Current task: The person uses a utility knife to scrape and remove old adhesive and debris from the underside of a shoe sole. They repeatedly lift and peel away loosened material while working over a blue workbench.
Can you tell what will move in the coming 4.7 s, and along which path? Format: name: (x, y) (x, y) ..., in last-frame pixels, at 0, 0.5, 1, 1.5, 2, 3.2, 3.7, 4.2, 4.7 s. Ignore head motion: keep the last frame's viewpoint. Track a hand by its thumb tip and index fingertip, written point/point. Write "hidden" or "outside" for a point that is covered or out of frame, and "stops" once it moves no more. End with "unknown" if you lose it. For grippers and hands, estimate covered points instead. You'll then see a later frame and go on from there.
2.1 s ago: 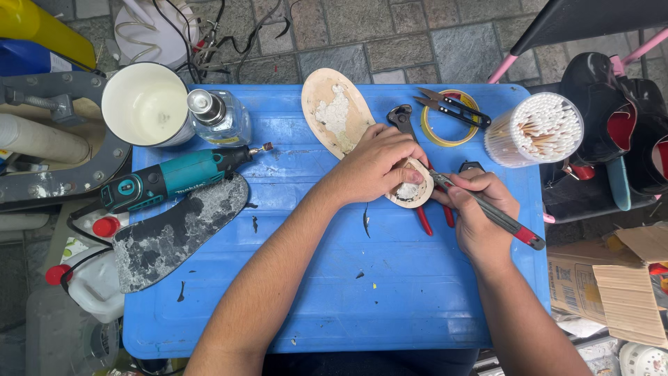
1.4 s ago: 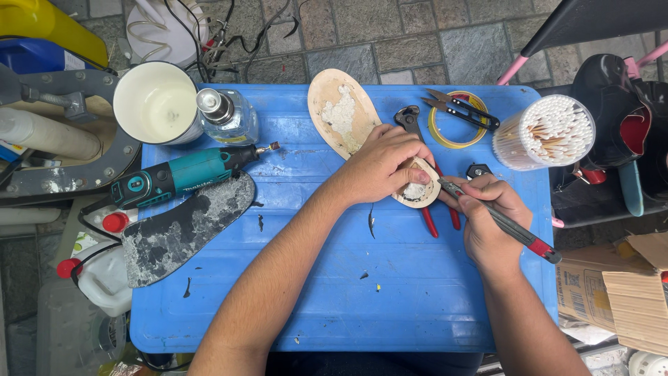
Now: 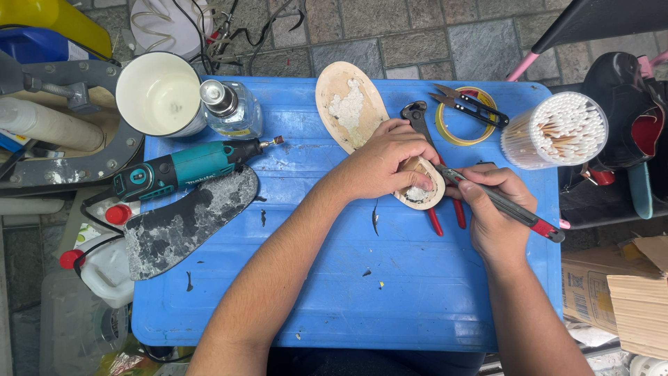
gray and red utility knife: (499, 203) (501, 201) (505, 214) (506, 217) (513, 214) (504, 208) (501, 209) (503, 207) (505, 213)
right hand: (466, 182)/(468, 180) (465, 182)/(467, 180) (465, 190)/(468, 190) (469, 197)/(475, 200) (479, 195)/(482, 192) (466, 192)/(467, 186) (460, 194)/(462, 187) (461, 195)/(464, 190) (461, 198)/(469, 199)

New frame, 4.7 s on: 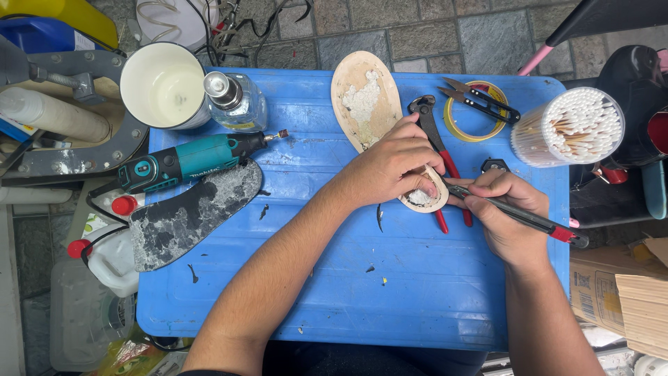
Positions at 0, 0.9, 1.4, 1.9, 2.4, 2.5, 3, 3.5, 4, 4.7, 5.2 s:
beige shoe sole: (379, 132) (378, 131) (373, 127) (368, 129) (363, 129) (365, 130) (363, 127) (373, 125) (383, 124) (385, 126) (391, 124)
gray and red utility knife: (514, 212) (518, 217) (512, 227) (507, 232) (491, 242) (491, 242) (494, 234) (482, 229) (473, 237) (483, 242) (469, 239)
left hand: (434, 197)/(437, 172) (437, 195)/(450, 167) (432, 193)/(437, 184) (420, 198)/(436, 181) (426, 192)/(403, 172) (422, 191)/(395, 169) (414, 186)/(378, 178) (418, 190)/(385, 187) (418, 190)/(391, 187) (420, 191)/(392, 188) (421, 191)/(398, 190)
right hand: (469, 197)/(477, 197) (470, 200)/(480, 204) (462, 206)/(473, 208) (458, 206)/(467, 207) (442, 216)/(453, 218) (441, 217)/(453, 219) (450, 208)/(459, 209) (440, 201)/(450, 198) (433, 204)/(445, 206) (446, 207)/(456, 209) (436, 203)/(450, 208)

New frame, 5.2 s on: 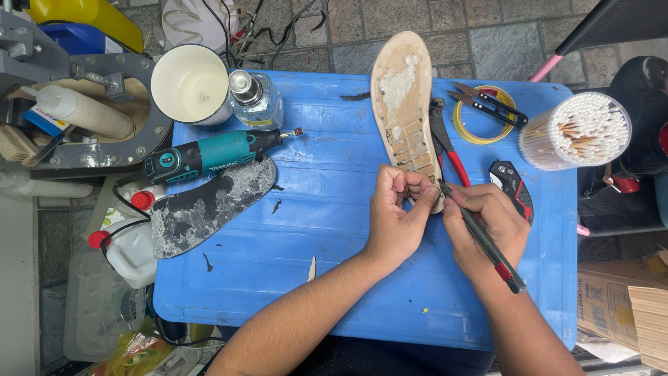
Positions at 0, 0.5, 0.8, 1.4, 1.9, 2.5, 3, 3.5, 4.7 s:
beige shoe sole: (405, 122) (415, 123) (415, 124) (398, 111) (357, 108) (351, 105) (359, 96) (363, 93) (370, 94)
gray and red utility knife: (480, 235) (488, 242) (494, 245) (483, 232) (464, 198) (467, 189) (451, 190) (445, 197) (448, 199)
left hand: (433, 188)/(410, 187) (435, 188)/(411, 188) (431, 187)/(406, 187) (430, 169)/(413, 188) (399, 162)/(399, 171) (406, 157)/(405, 166) stops
right hand: (447, 199)/(461, 204) (452, 206)/(463, 210) (452, 209)/(466, 215) (439, 198)/(453, 203) (419, 177)/(432, 179) (426, 169)/(439, 169) (413, 163)/(424, 160) stops

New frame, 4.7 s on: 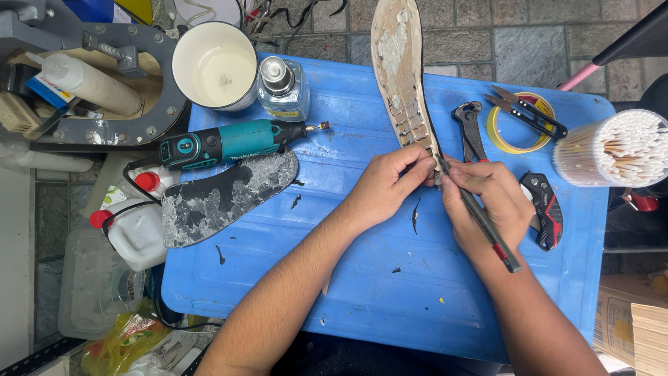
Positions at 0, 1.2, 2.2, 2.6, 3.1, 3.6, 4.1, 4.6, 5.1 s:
beige shoe sole: (403, 95) (413, 90) (409, 89) (407, 89) (426, 88) (427, 88) (438, 90) (451, 87) (431, 85)
gray and red utility knife: (478, 214) (473, 213) (482, 220) (480, 215) (485, 224) (486, 209) (477, 205) (500, 216) (488, 210)
right hand: (443, 175)/(455, 175) (442, 173)/(457, 180) (448, 180)/(462, 184) (446, 177)/(459, 181) (451, 186)/(465, 190) (455, 170)/(471, 177) (452, 162)/(468, 172) (462, 174)/(480, 184) (456, 169)/(471, 176)

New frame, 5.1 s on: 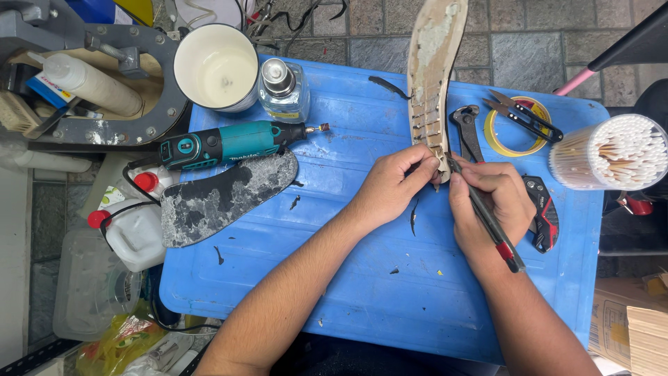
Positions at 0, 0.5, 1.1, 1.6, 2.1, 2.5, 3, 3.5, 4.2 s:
beige shoe sole: (429, 91) (433, 93) (443, 96) (418, 112) (421, 122) (429, 141) (419, 138) (410, 134) (410, 130)
gray and red utility knife: (484, 214) (484, 211) (488, 216) (509, 224) (498, 221) (543, 230) (595, 233) (561, 213) (535, 215)
left hand: (436, 164)/(433, 173) (434, 165)/(431, 174) (435, 167)/(426, 178) (433, 175)/(428, 181) (456, 182)/(468, 159) (480, 202)/(507, 181) (468, 193)/(475, 185) (468, 186)/(477, 172) (473, 181)/(471, 172)
right hand: (453, 173)/(468, 180) (450, 175)/(465, 181) (453, 178)/(469, 185) (478, 192)/(472, 168) (467, 191)/(463, 180) (501, 195)/(486, 190) (589, 193)/(556, 181) (580, 214)/(576, 183) (499, 195)/(503, 177)

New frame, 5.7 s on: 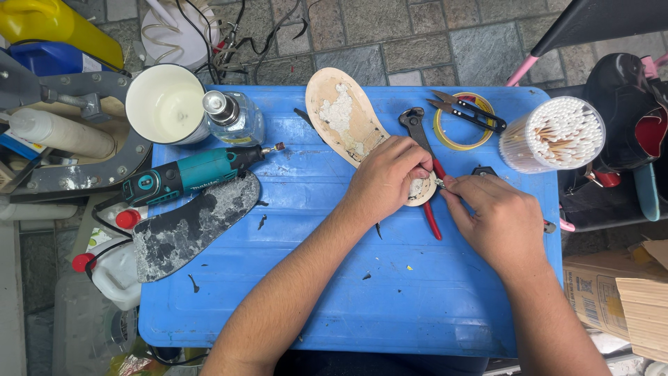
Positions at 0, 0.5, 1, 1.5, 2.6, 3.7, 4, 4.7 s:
gray and red utility knife: (494, 205) (502, 199) (494, 193) (493, 199) (487, 187) (495, 200) (494, 206) (490, 187)
left hand: (423, 167)/(421, 167) (424, 174)/(422, 166) (421, 172)/(420, 167) (416, 168)/(418, 165) (421, 173)/(417, 166) (420, 172)/(425, 163) (435, 157)/(418, 163) (423, 176)/(412, 189)
right hand: (446, 193)/(451, 189) (455, 183)/(461, 175) (446, 185)/(446, 176) (445, 192)/(446, 185) (442, 184)/(440, 174) (451, 196)/(448, 186) (460, 200)/(452, 180) (480, 179)/(479, 174)

